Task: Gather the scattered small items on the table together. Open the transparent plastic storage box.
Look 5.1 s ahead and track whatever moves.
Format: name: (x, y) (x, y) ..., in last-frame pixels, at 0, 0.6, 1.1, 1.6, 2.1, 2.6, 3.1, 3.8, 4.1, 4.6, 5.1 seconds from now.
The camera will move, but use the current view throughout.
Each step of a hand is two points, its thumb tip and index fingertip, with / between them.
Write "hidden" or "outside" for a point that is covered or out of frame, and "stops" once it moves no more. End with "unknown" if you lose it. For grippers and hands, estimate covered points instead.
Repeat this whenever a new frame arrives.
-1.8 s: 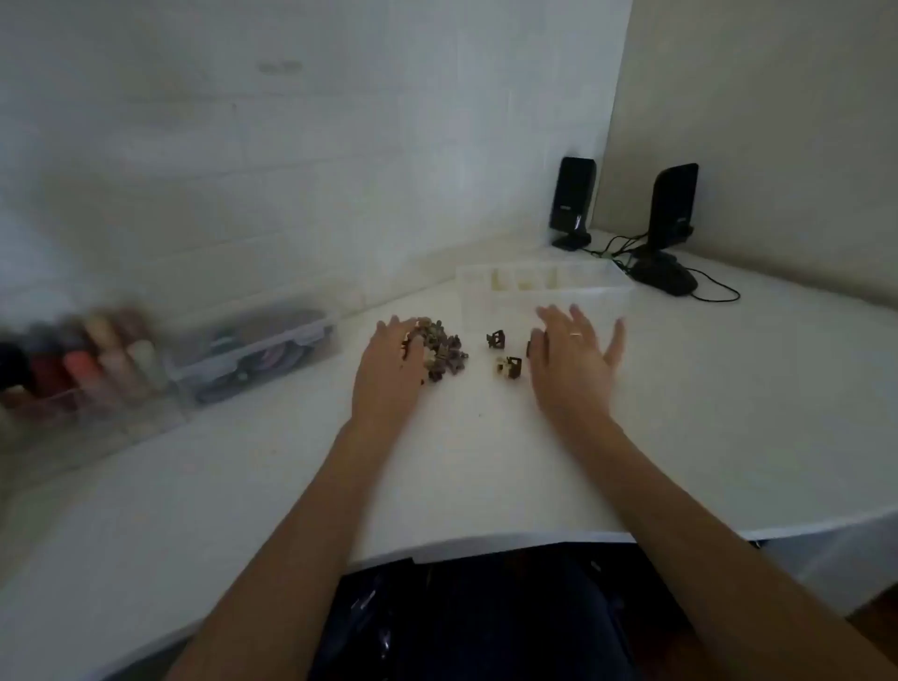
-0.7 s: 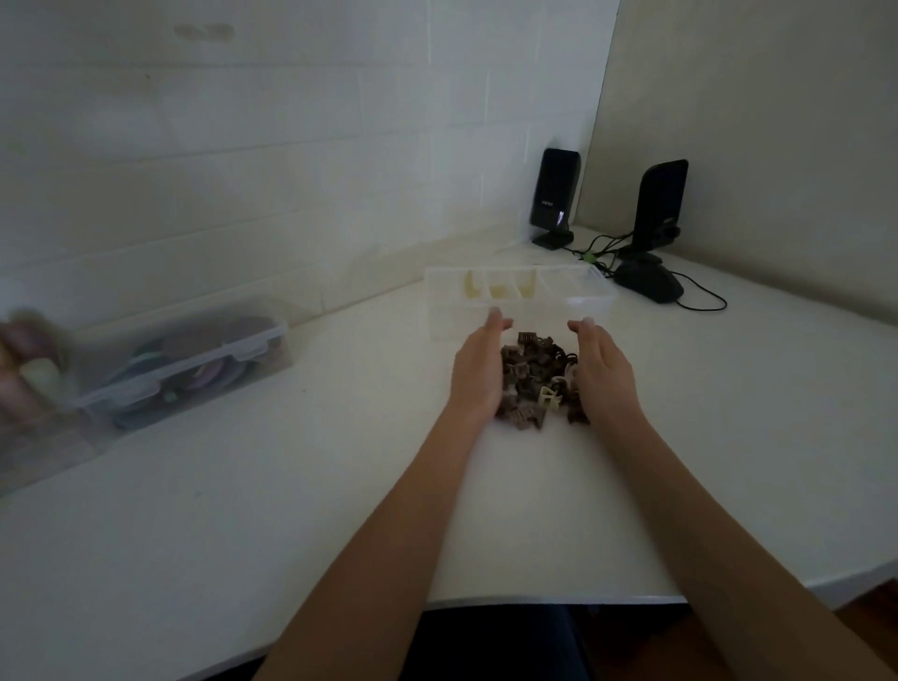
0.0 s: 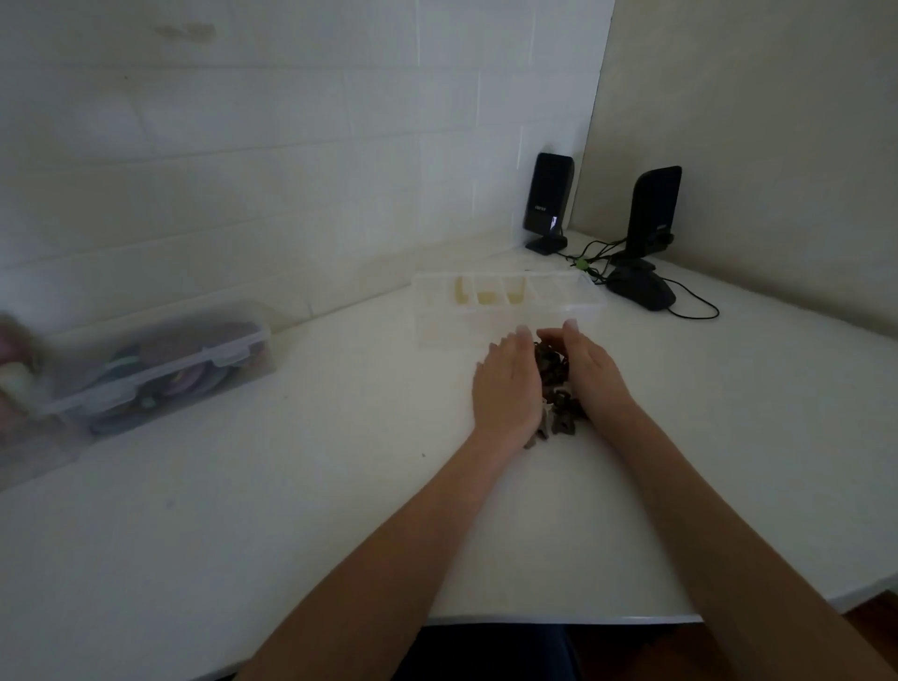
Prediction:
clear plastic compartment box with yellow handle: (507, 305) (504, 304) (404, 349) (411, 365) (390, 342) (367, 333) (387, 328) (386, 321) (390, 325) (388, 325) (386, 311)
pile of small brown and beige hair clips: (553, 389) (559, 381) (521, 416) (460, 446) stops
small brown hair clip: hidden hidden hidden hidden hidden hidden (464, 417) (342, 390) stops
dark brown square hair clip: hidden hidden hidden hidden hidden hidden hidden hidden (456, 406) (452, 398) (287, 371)
left hand: (508, 334)/(515, 336) (423, 300)/(399, 293) (313, 369)/(293, 346) (301, 332)/(308, 344) (265, 322)/(278, 330) (231, 321)/(243, 336) (254, 312)/(272, 309) (265, 319)/(286, 309) (264, 316)/(285, 312) (266, 315)/(285, 313) (268, 313)/(294, 309)
right hand: (570, 319)/(535, 331) (580, 322)/(555, 324) (545, 340)/(526, 341) (550, 356)/(533, 358) (541, 361)/(528, 367) (531, 361)/(516, 364) (462, 426)/(458, 413) (346, 376)/(357, 360) (458, 387)/(461, 373) (450, 404)/(443, 385) (293, 386)/(309, 381)

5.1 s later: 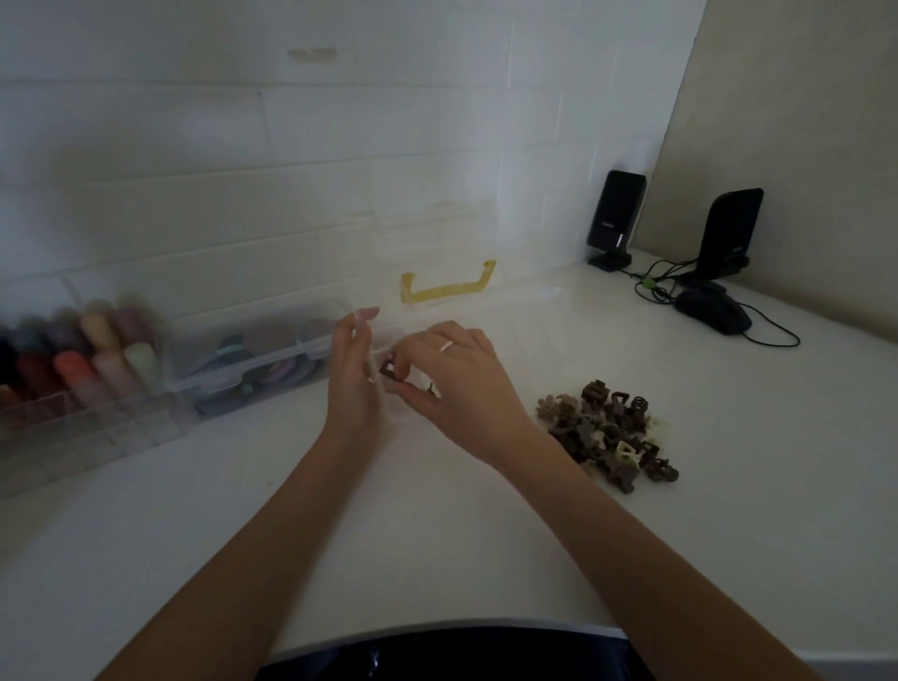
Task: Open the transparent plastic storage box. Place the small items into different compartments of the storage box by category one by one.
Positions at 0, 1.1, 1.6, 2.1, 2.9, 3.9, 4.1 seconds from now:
clear plastic compartment box with yellow handle: (470, 317) (465, 330) (472, 333) (475, 331) (463, 336) stops
dark brown square hair clip: (389, 368) (397, 402) (400, 403) stops
beige flower hair clip: (549, 407) (537, 388) (515, 383) (446, 394) (433, 389) stops
beige flower hair clip: hidden hidden hidden hidden (566, 393) (528, 399) (497, 380)
left hand: (369, 312)/(390, 310) (369, 316)/(374, 312) (376, 318)/(383, 332) (379, 320)/(395, 330) (370, 319)/(379, 338) (372, 324)/(383, 339) (373, 324)/(387, 338)
right hand: (392, 383)/(403, 380) (521, 404)/(538, 379) (512, 388)/(516, 380) (474, 381)/(456, 373) (549, 409)/(538, 382) (525, 405)/(508, 396) (501, 396)/(489, 348)

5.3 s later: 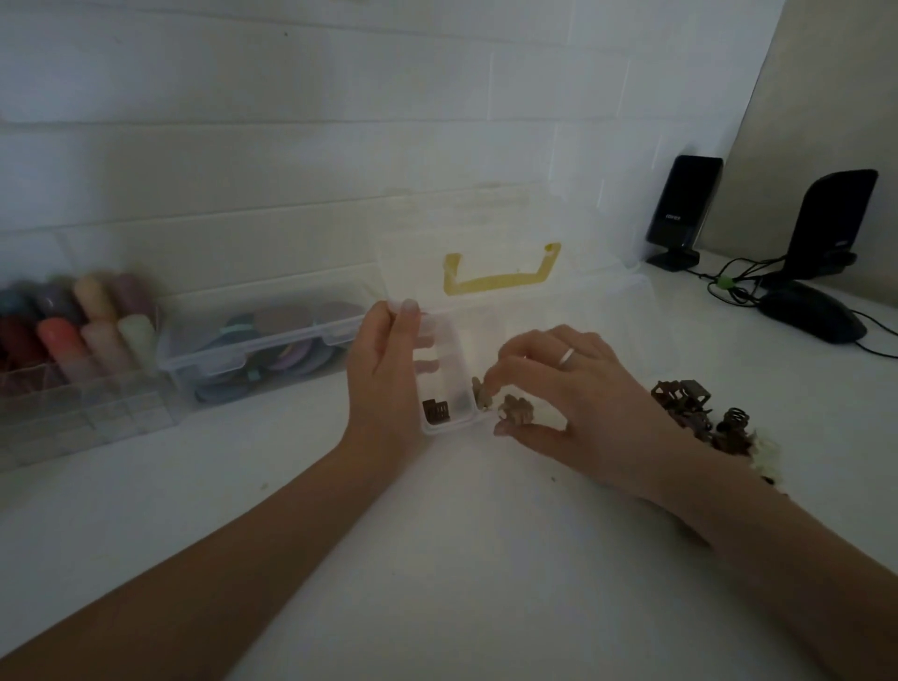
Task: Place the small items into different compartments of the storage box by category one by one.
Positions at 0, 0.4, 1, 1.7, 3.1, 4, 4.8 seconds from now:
clear plastic compartment box with yellow handle: (522, 315) (511, 317) (513, 321) (503, 322) (509, 323) (525, 318) (528, 313)
beige flower hair clip: (515, 410) (497, 386) (485, 391) (476, 389) hidden hidden hidden
taupe flower hair clip: (610, 460) (610, 460) (610, 460) (563, 415) (485, 388) (498, 397) (494, 398)
gray-brown flower hair clip: hidden hidden hidden hidden hidden (521, 367) (498, 375)
left hand: (407, 302)/(425, 318) (401, 300)/(419, 319) (403, 300)/(421, 319) (393, 297)/(411, 318) (398, 298)/(414, 324) (422, 306)/(439, 326) (425, 307)/(435, 326)
right hand: (496, 426)/(481, 386) (492, 404)/(476, 364) (542, 352)/(522, 355) (540, 429)/(556, 420) (599, 462)/(612, 430) (513, 384)/(538, 376) (495, 386)/(511, 380)

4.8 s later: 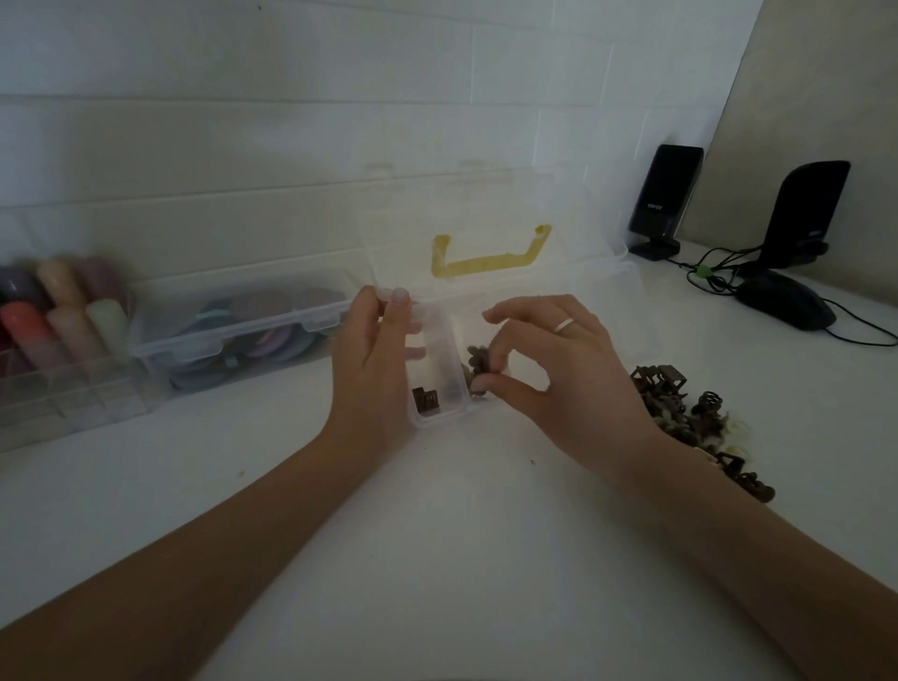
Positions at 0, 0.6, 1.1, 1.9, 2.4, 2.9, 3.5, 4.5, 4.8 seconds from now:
clear plastic compartment box with yellow handle: (508, 298) (507, 296) (504, 298) (487, 308) (487, 311) (493, 308) (515, 297) (520, 298) (512, 304)
beige flower hair clip: hidden hidden (474, 381) (458, 372) (458, 372) (462, 377) (482, 387) stops
gray-brown flower hair clip: (478, 359) (457, 348) (457, 342) (442, 340) (441, 340) (446, 340) (467, 345) hidden hidden
gray-brown flower hair clip: hidden hidden hidden hidden (615, 407) (530, 364) (496, 340) (471, 333) (467, 346)
left hand: (405, 292)/(415, 311) (401, 290)/(418, 313) (398, 287)/(416, 312) (373, 283)/(390, 311) (372, 283)/(390, 308) (377, 287)/(389, 315) (415, 291)/(429, 314) (419, 297)/(428, 315) (410, 293)/(421, 317)
right hand: (475, 371)/(491, 365) (475, 370)/(484, 384) (499, 338)/(483, 320) (594, 413)/(582, 396) (600, 421)/(604, 397) (529, 381)/(514, 351) (494, 355)/(515, 340) (506, 367)/(478, 336) (502, 365)/(486, 364)

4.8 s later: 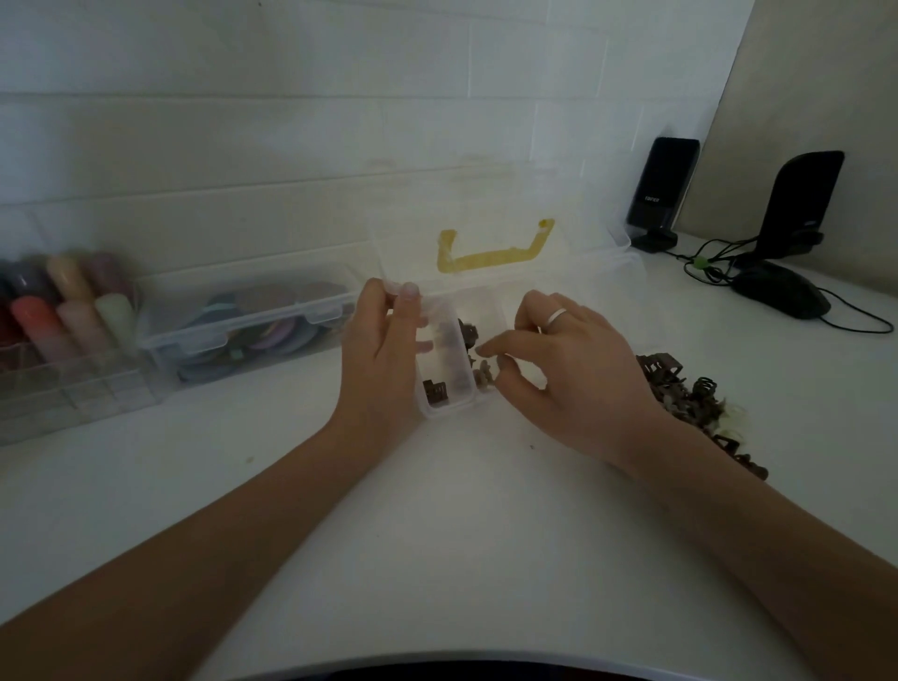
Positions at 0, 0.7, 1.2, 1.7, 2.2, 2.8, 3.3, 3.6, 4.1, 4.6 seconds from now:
clear plastic compartment box with yellow handle: (511, 292) (490, 300) (481, 301) (483, 300) (488, 301) (503, 290) (506, 290) (507, 292) (495, 305) (490, 304)
dark brown square hair clip: (435, 392) (417, 380) (414, 375) (415, 379) (417, 380) (429, 392) (432, 392) (430, 392) (420, 386) (417, 382)
beige flower hair clip: (484, 374) (462, 360) (457, 353) (459, 358) (462, 360) (477, 373) (479, 374) (478, 374) (467, 368) (464, 364)
gray-brown flower hair clip: (467, 334) (445, 332) (440, 334) (443, 332) (445, 332) (460, 335) (465, 337) (464, 336) (453, 334) (448, 333)
small taupe hair clip: hidden hidden hidden (639, 432) (571, 390) (492, 324) (475, 363) (474, 363) (461, 358) (458, 356)
dark brown flower hair clip: (623, 448) (623, 448) (623, 448) (611, 430) (576, 431) (576, 431) (576, 431) (576, 431) (576, 431) (562, 429)
left hand: (411, 283)/(422, 306) (379, 275)/(396, 303) (375, 275)/(392, 304) (377, 277)/(391, 305) (379, 278)/(394, 304) (403, 281)/(414, 309) (408, 282)/(421, 306) (406, 281)/(417, 306) (385, 278)/(399, 306) (381, 278)/(394, 306)
right hand: (502, 352)/(486, 352) (588, 343)/(583, 370) (607, 436)/(625, 419) (618, 432)/(631, 412) (557, 379)/(561, 381) (506, 319)/(500, 321) (522, 311)/(489, 299) (514, 336)/(463, 313) (540, 404)/(570, 374) (527, 435)/(527, 414)

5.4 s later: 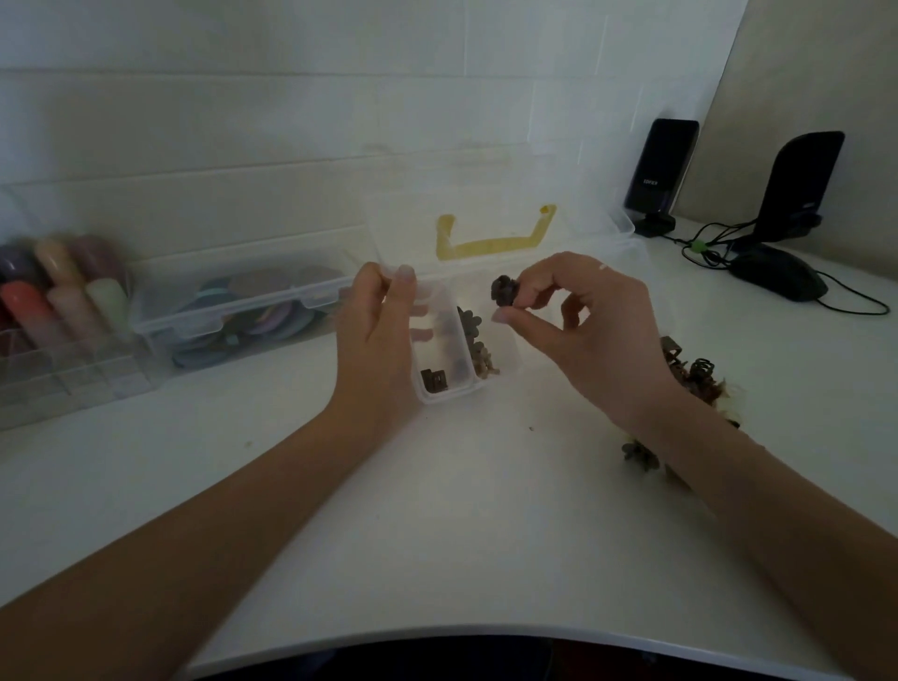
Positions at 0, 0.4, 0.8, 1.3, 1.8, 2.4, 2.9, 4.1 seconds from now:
clear plastic compartment box with yellow handle: (509, 277) (511, 277) (512, 280) (487, 289) (483, 288) (485, 288) (506, 279) (496, 291)
dark brown square hair clip: (434, 379) (437, 380) (437, 380) (415, 369) (415, 367) (418, 368) (431, 377) (424, 371)
beige flower hair clip: (484, 362) (484, 362) (484, 362) (461, 347) (459, 344) (463, 347) (480, 360) hidden
dark brown flower hair clip: (504, 291) (475, 296) (471, 308) (443, 301) (440, 298) (445, 298) (466, 302) (455, 302)
tan flower hair clip: (609, 380) (609, 380) (609, 380) (609, 380) (608, 372) (531, 341) (513, 322) (473, 336)
left hand: (409, 268)/(420, 295) (412, 269)/(422, 296) (412, 269)/(418, 296) (375, 260)/(391, 289) (370, 260)/(387, 290) (376, 259)/(388, 291) (405, 266)/(418, 292) (385, 262)/(403, 288)
right hand: (496, 310)/(520, 311) (485, 325)/(465, 305) (500, 332)/(465, 285) (571, 331)/(570, 354) (583, 386)/(572, 364) (526, 356)/(517, 332) (505, 339)/(526, 325) (596, 247)/(608, 298)

